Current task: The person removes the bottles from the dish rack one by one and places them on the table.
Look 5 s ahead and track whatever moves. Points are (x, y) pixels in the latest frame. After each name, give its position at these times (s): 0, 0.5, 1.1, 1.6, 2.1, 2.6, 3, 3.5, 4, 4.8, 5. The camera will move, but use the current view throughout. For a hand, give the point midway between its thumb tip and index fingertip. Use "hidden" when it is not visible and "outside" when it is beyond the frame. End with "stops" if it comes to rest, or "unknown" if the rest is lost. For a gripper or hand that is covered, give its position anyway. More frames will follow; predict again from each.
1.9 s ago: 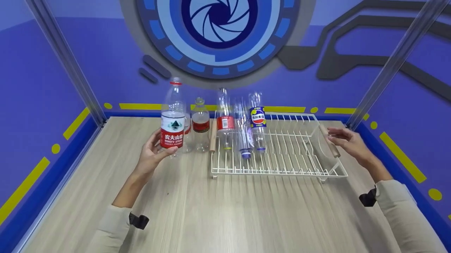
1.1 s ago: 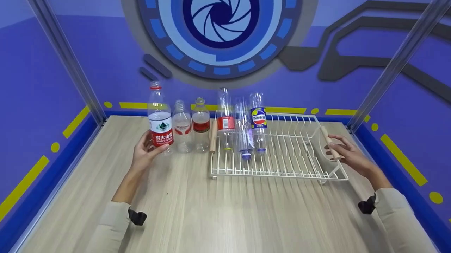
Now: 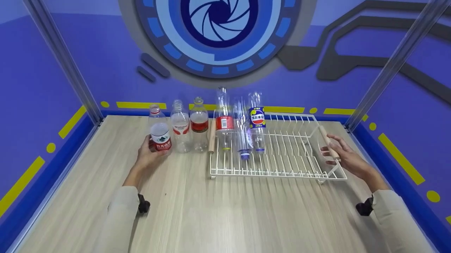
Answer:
left hand: (163, 145) (165, 146) (158, 149) (173, 160) (204, 156) (212, 155) stops
right hand: (330, 143) (330, 143) (330, 143) (330, 143) (330, 143) (330, 143) (330, 143) (328, 132) (293, 123) (264, 133) (260, 136)

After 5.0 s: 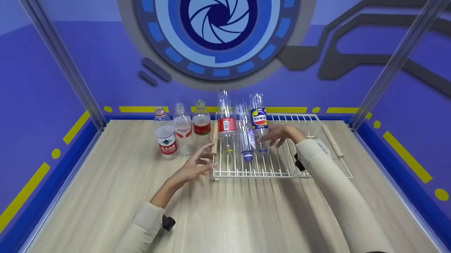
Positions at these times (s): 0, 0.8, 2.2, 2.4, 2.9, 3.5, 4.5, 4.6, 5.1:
clear Pepsi bottle with blue and yellow label: (259, 121) (265, 125) (285, 124) (284, 121) (269, 133) (258, 150) (245, 161) (243, 161) (213, 153)
left hand: (217, 156) (217, 157) (217, 156) (217, 156) (217, 157) (220, 152) (228, 169) (224, 169) (199, 165)
right hand: (263, 137) (274, 134) (308, 127) (308, 125) (295, 136) (284, 149) (280, 156) (282, 154) (311, 140)

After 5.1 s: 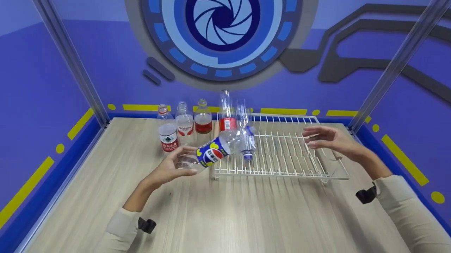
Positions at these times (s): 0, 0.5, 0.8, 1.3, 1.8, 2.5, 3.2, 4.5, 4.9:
clear Pepsi bottle with blue and yellow label: (214, 150) (192, 141) (171, 129) (140, 127) (139, 135) (146, 136) stops
left hand: (200, 162) (180, 159) (168, 153) (153, 145) (147, 150) (152, 149) (152, 149) (195, 164) (211, 155)
right hand: (310, 141) (328, 138) (332, 139) (333, 144) stops

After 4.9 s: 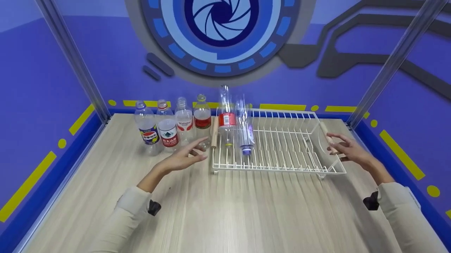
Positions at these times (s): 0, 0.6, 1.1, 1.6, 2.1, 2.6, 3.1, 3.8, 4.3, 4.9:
clear purple-tinted Ganten water bottle: (244, 125) (244, 125) (244, 125) (244, 125) (244, 124) (245, 124) (256, 125) (266, 120) (277, 124) (270, 136)
right hand: (330, 141) (329, 140) (298, 123) (259, 128) (251, 130) (251, 130) (261, 139) (281, 127) (294, 126) (292, 137)

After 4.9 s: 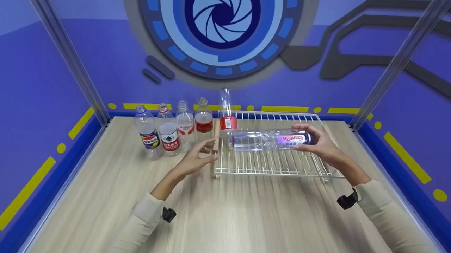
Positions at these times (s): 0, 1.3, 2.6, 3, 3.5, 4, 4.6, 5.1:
clear purple-tinted Ganten water bottle: (273, 141) (255, 158) (198, 138) (156, 114) (117, 116) (114, 129) (122, 138) (128, 138)
left hand: (219, 150) (236, 163) (180, 156) (155, 143) (134, 135) (126, 141) (131, 152) (136, 152)
right hand: (295, 141) (280, 158) (333, 139) (334, 144) stops

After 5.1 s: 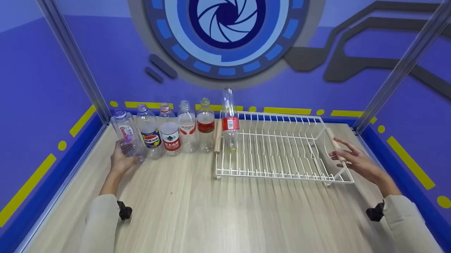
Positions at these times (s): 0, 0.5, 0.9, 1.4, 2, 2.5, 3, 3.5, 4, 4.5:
left hand: (137, 151) (139, 151) (133, 155) (149, 168) (203, 159) (219, 154) stops
right hand: (337, 147) (337, 147) (338, 147) (337, 148) (338, 147) (337, 148) (338, 147) (338, 136) (306, 133) (275, 136)

